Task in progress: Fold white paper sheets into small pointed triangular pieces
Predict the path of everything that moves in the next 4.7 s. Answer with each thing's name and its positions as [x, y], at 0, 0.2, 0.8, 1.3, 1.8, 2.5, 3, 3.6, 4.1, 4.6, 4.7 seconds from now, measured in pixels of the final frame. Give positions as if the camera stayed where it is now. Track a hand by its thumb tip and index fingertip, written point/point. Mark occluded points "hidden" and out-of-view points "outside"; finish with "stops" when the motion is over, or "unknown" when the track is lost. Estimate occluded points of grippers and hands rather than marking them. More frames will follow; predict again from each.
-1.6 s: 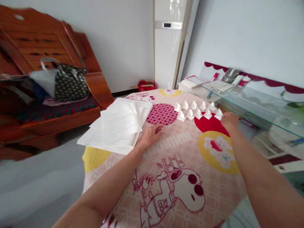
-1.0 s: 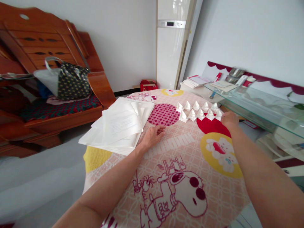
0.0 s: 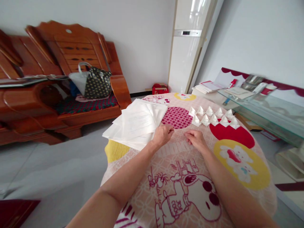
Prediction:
white paper sheet: [142, 122] [142, 122] [142, 122] [144, 122] [147, 122] [166, 129] [171, 131] [175, 130] [188, 123] [185, 139] [183, 140]
left hand: [170, 130]/[172, 133] [159, 127]/[160, 124] [154, 130]/[155, 125] [152, 125]/[153, 126] [149, 120]/[148, 125] [167, 118]/[163, 124] [162, 117]/[160, 124] [159, 115]/[155, 123] [172, 122]/[161, 102] [175, 140]/[168, 139] [173, 137]/[167, 135]
right hand: [185, 134]/[185, 138] [185, 135]/[186, 139] [185, 135]/[186, 139] [185, 135]/[186, 139] [186, 135]/[186, 138] [183, 137]/[181, 132] [176, 142]/[180, 123] [190, 136]/[183, 128] [199, 130]/[195, 128] [197, 148]/[198, 150] [195, 146]/[198, 149]

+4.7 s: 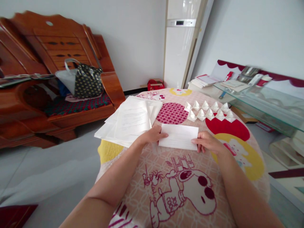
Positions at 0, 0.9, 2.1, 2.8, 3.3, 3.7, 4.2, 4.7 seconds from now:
left hand: [168, 134]/[162, 132] [164, 131]/[162, 121] [163, 130]/[161, 121] [164, 130]/[170, 127] [172, 140]/[179, 140] [174, 139]/[175, 131] [173, 144]/[179, 135] [173, 144]/[180, 137]
right hand: [191, 142]/[194, 144] [192, 136]/[189, 134] [191, 135]/[189, 132] [191, 135]/[189, 132] [191, 135]/[190, 132] [191, 136]/[189, 133] [192, 135]/[191, 133] [179, 142]/[177, 144]

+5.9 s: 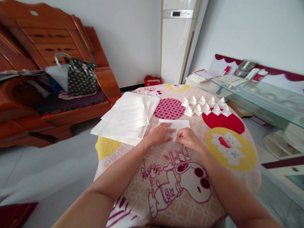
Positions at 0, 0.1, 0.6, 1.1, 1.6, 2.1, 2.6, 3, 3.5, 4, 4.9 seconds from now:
left hand: [171, 139]/[175, 130] [171, 139]/[175, 130] [172, 139]/[176, 130] [166, 140]/[173, 129] [156, 138]/[171, 133] [174, 142]/[179, 135] [175, 138]/[174, 140] [167, 127]/[169, 130] stops
right hand: [180, 140]/[179, 140] [181, 141]/[180, 142] [183, 135]/[181, 135] [178, 137]/[175, 135] [179, 138]/[175, 134] [183, 139]/[180, 135] [193, 128]/[189, 127] [189, 125]/[187, 119] stops

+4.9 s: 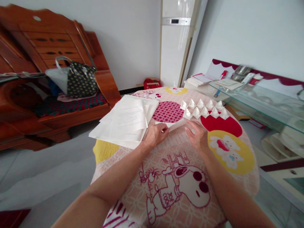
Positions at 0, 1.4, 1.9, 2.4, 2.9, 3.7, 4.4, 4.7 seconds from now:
white paper sheet: [174, 125] [172, 124] [172, 125] [178, 130] [184, 165] [176, 152] stops
left hand: [167, 130]/[167, 133] [166, 129]/[166, 133] [167, 130]/[169, 131] [168, 125]/[169, 127] [172, 130]/[173, 122] [163, 129]/[167, 126] [172, 138]/[176, 133] [172, 138]/[178, 135]
right hand: [187, 127]/[185, 121] [184, 129]/[186, 132] [184, 128]/[184, 128] [193, 129]/[193, 130] [191, 137]/[192, 138] [189, 134]/[189, 132] [189, 136]/[189, 137] [190, 137]/[189, 139]

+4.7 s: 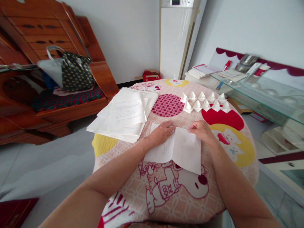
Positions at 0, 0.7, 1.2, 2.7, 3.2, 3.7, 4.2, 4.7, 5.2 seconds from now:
white paper sheet: [174, 147] [175, 145] [176, 142] [177, 141] [178, 142] [178, 142] [178, 142] [179, 142] [181, 144]
left hand: [171, 132]/[177, 129] [172, 132]/[174, 126] [171, 134]/[173, 127] [170, 134]/[173, 126] [171, 136]/[169, 132] [170, 137]/[172, 129] stops
right hand: [189, 131]/[189, 132] [191, 127]/[194, 130] [196, 127]/[197, 132] [200, 134]/[200, 140] [199, 141]/[205, 149] [201, 142]/[206, 150] [201, 147]/[208, 157] [203, 147]/[209, 157] [203, 150]/[209, 160]

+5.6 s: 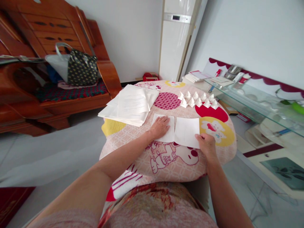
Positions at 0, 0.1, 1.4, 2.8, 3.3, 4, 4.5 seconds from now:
white paper sheet: [187, 132] [187, 132] [189, 132] [191, 133] [182, 120] [178, 120] [177, 125]
small white paper piece: [164, 130] [164, 130] [165, 129] [155, 114] [140, 110] stops
left hand: [168, 126]/[170, 120] [169, 126]/[170, 120] [168, 126]/[170, 120] [148, 105]/[148, 96] [164, 104]/[163, 103] [167, 122]/[172, 124] [168, 126]/[164, 130]
right hand: [196, 135]/[200, 142] [197, 135]/[200, 142] [198, 136]/[199, 142] [200, 136]/[200, 141] [190, 126]/[190, 126] [184, 122]/[182, 123] [183, 129]/[186, 132]

